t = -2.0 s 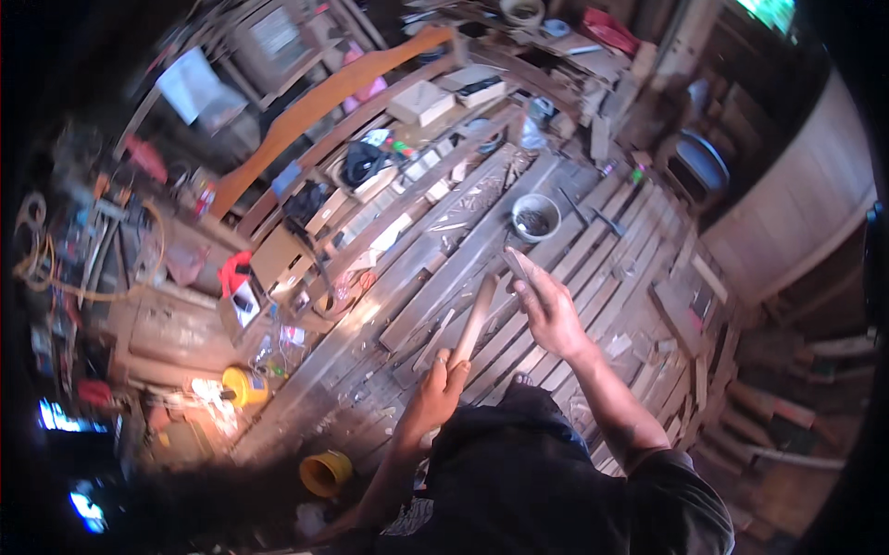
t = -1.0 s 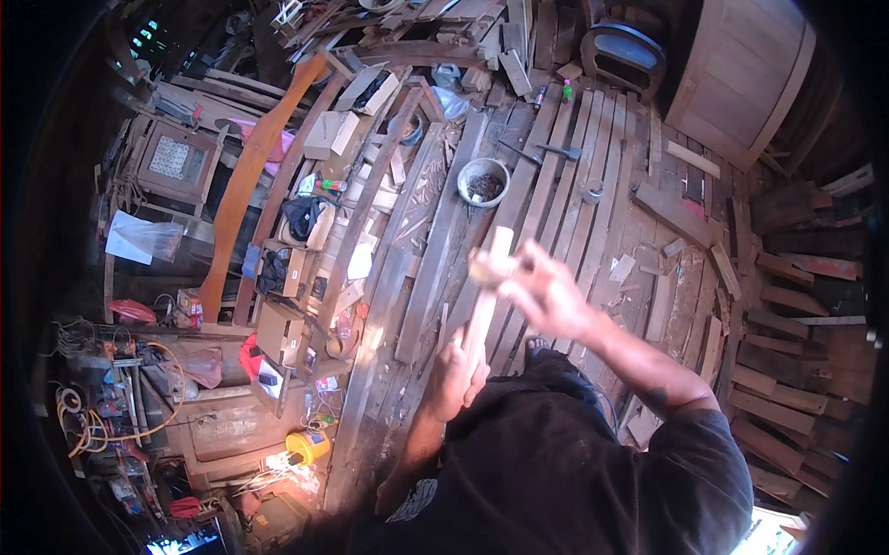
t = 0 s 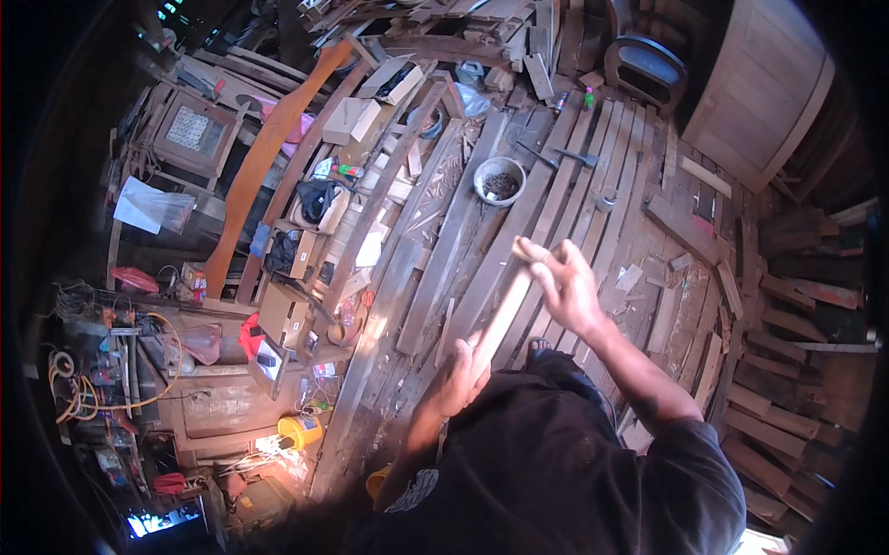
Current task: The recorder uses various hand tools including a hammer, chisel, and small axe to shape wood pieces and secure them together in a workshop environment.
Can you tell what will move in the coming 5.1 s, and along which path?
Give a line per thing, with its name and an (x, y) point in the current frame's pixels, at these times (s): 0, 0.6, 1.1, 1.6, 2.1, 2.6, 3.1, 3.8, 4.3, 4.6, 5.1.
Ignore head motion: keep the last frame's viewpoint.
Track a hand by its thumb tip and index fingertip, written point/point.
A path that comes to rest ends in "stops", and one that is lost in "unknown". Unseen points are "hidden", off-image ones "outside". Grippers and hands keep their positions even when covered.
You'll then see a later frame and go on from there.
light wooden stick: (500, 322) (515, 296) (425, 335) (386, 391) (410, 376) (418, 399) (412, 369) (377, 290) (401, 277) (407, 278) (402, 269)
folded sandpaper: (532, 254) (510, 330) (599, 288) (638, 331) (619, 305) (607, 318) (589, 297) (486, 219) (421, 215) (418, 250) (399, 248)
left hand: (450, 337)/(496, 334) (479, 331)/(500, 337) (436, 362)/(422, 349) (395, 389)/(393, 385) (409, 378)/(403, 371) (412, 408)/(409, 405) (401, 376)/(406, 371) (366, 295)/(373, 297) (398, 281)/(397, 283) (406, 281)/(403, 285) (398, 271)/(394, 272)
right hand: (524, 284)/(526, 266) (522, 332)/(504, 312) (598, 286)/(595, 283) (625, 328)/(630, 325) (611, 297)/(615, 301) (599, 316)/(606, 311) (578, 292)/(582, 291) (486, 213)/(488, 208) (419, 214)/(418, 212) (415, 250)/(412, 247) (404, 249)/(396, 244)

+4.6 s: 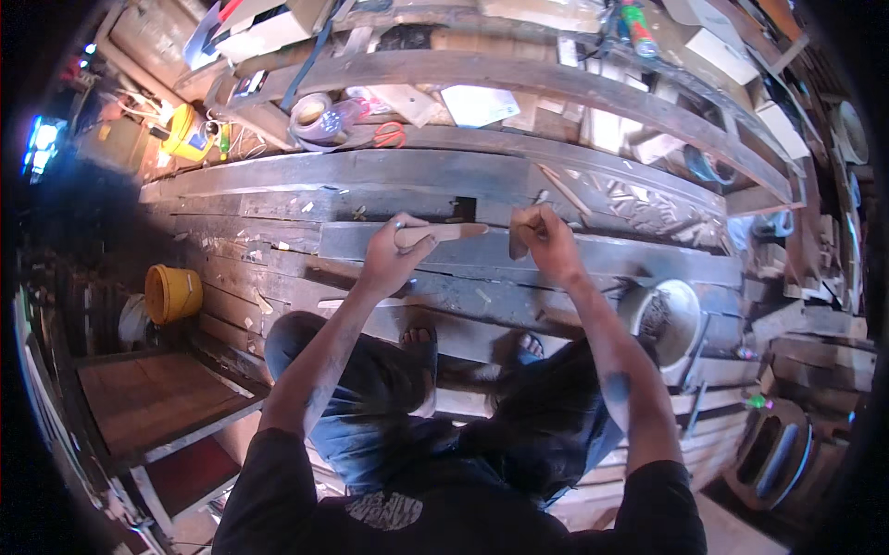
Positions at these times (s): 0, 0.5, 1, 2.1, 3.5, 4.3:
light wooden stick: (442, 233) (462, 217) (486, 227) hidden (471, 221) (462, 181)
folded sandpaper: (522, 232) (518, 198) (596, 227) hidden (528, 218) (519, 191)
left hand: (433, 236)/(422, 227) (452, 210)/(447, 196) (487, 229)/(486, 215) (496, 258)/(499, 247) (463, 210)/(463, 216) (441, 175)/(448, 166)
right hand: (521, 225)/(526, 214) (519, 213)/(527, 185) (599, 240)/(592, 217) (539, 289)/(524, 277) (531, 221)/(529, 209) (500, 225)/(503, 198)

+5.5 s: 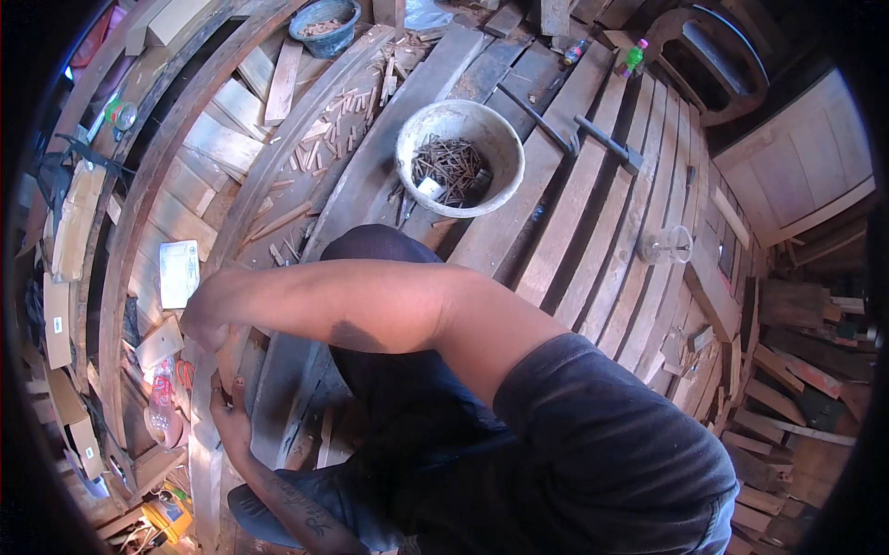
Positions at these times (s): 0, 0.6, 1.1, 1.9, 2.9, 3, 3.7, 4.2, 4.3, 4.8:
light wooden stick: (226, 364) (222, 364) (214, 358) (257, 344) (283, 359) (283, 359) (288, 314) (288, 329) (286, 328) hidden
folded sandpaper: (203, 330) (189, 316) (186, 309) (147, 189) hidden hidden (298, 103) (218, 223) (218, 212) (189, 297)
long thin metal nail: hidden hidden hidden hidden hidden hidden (252, 86) (173, 173) (178, 158) (164, 272)
left hand: (236, 377)/(227, 367) (239, 378)/(235, 379) (227, 374)/(225, 374) (267, 372)/(265, 373) (293, 384)/(289, 387) (293, 384)/(289, 387) (296, 342)/(285, 335) (296, 363)/(287, 355) (293, 364)/(284, 356) (197, 326)/(196, 303)
right hand: (219, 348)/(223, 342) (205, 331)/(209, 327) (197, 336)/(193, 321) (156, 221)/(156, 206) (473, 191)/(472, 187) (473, 189)/(472, 185) (263, 111)/(270, 104) (180, 190)/(184, 191) (185, 184)/(188, 187) (166, 296)/(167, 297)

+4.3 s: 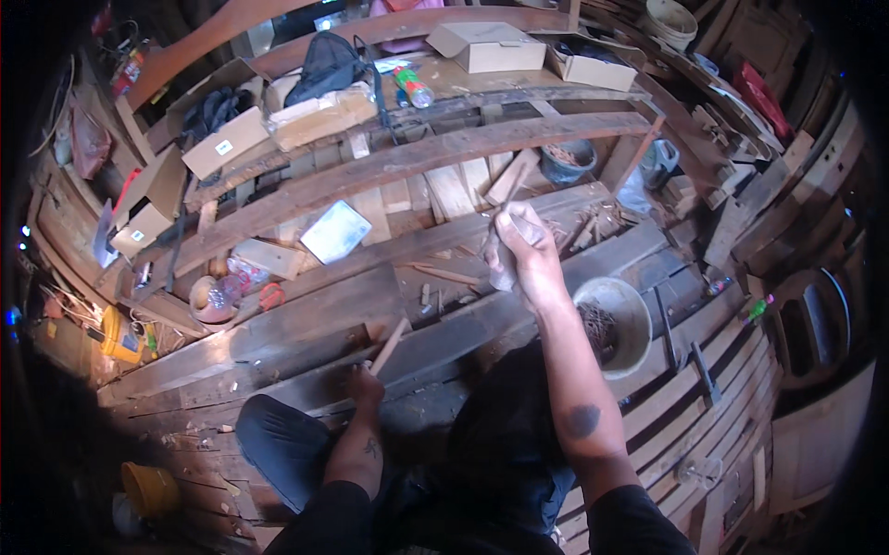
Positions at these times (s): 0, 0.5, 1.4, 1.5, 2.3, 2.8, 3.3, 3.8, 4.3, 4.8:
folded sandpaper: (506, 253) (427, 275) (394, 283) (375, 300) (386, 299) (389, 305) (396, 311) (386, 311) (394, 305) (405, 296)
long thin metal nail: (508, 197) (411, 239) (358, 281) (360, 279) (388, 287) stops
left hand: (369, 374)/(366, 362) (395, 293)/(401, 278) (348, 319)/(365, 307) (348, 318)/(365, 308) (369, 324)/(383, 323) (368, 326)/(386, 333) (366, 327)/(383, 339) (359, 331)/(375, 344) (370, 335)/(379, 332) (374, 332)/(380, 327)
right hand: (502, 216)/(496, 217) (411, 257)/(406, 257) (388, 297)/(395, 275) (377, 314)/(376, 286) (389, 284)/(399, 294) (386, 292)/(388, 292) (386, 305)/(391, 307) (378, 299)/(382, 301) (381, 303)/(385, 302) (393, 296)/(395, 296)

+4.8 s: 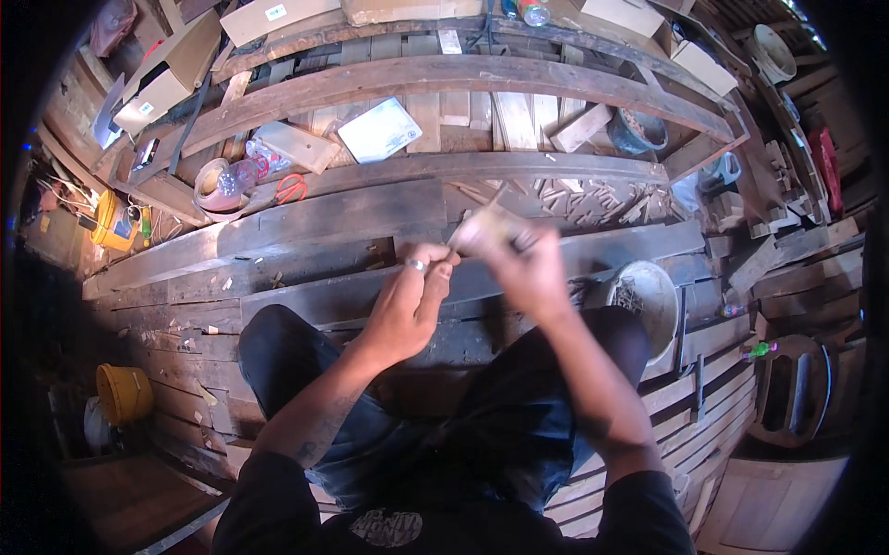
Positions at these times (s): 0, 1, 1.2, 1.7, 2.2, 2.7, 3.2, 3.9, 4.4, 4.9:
folded sandpaper: (490, 229) (491, 208) (531, 174) (523, 182) (504, 196) (469, 188) (434, 227) (456, 211) (470, 194) (479, 177)
long thin metal nail: (481, 215) (459, 235) (468, 213) (423, 184) (455, 201) (448, 219) (462, 207) (473, 211) (462, 221) (455, 225)
left hand: (444, 266)/(450, 259) (440, 264)/(447, 258) (437, 254)/(444, 253) (412, 234)/(422, 220) (425, 244)/(437, 226) (423, 252)/(433, 237) (423, 254)/(435, 237) (432, 262)/(446, 248) (428, 265)/(443, 251) (429, 257)/(445, 243)
right hand: (477, 225)/(475, 226) (476, 217)/(487, 228) (523, 180)/(521, 198) (549, 207)/(531, 178) (506, 218)/(515, 210) (465, 234)/(477, 218) (451, 248)/(462, 227) (464, 251)/(474, 246) (469, 232)/(479, 224) (475, 223)/(479, 212)

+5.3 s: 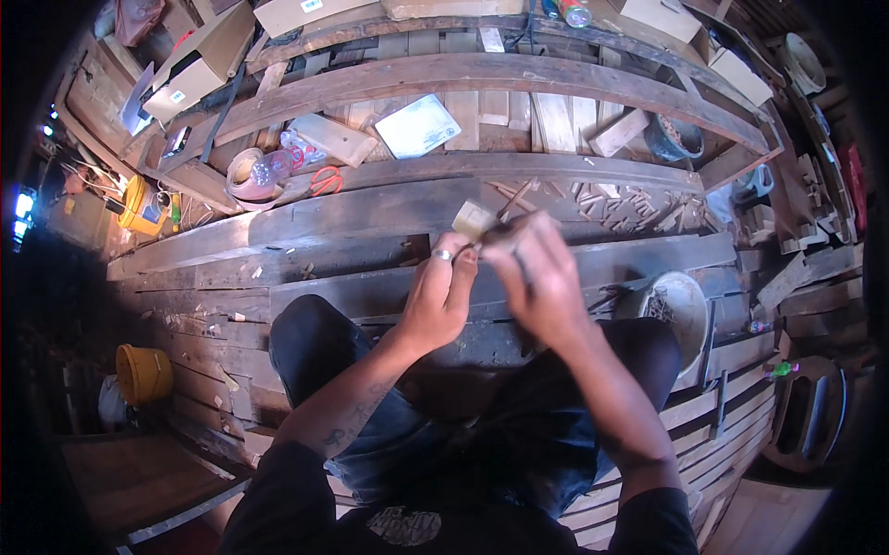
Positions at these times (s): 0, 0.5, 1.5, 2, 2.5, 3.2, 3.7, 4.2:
folded sandpaper: (479, 223) (563, 198) hidden hidden hidden hidden hidden hidden
long thin metal nail: (503, 212) (467, 200) hidden hidden hidden hidden hidden hidden
metal crowbar: (710, 341) (710, 341) (710, 341) (706, 348) (702, 357) (719, 376) (776, 286) outside
left hand: (468, 254)/(477, 240) (440, 242)/(451, 227) (326, 224)/(326, 229) (234, 225)/(235, 223) (223, 248)/(223, 246) (128, 363)/(133, 357) (201, 400)/(200, 394) outside
right hand: (508, 236)/(507, 229) (551, 201)/(567, 191) (688, 381)/(686, 386) (702, 383)/(706, 385) (719, 388)/(725, 395) (733, 395)/(741, 396) (763, 288)/(764, 283) unknown

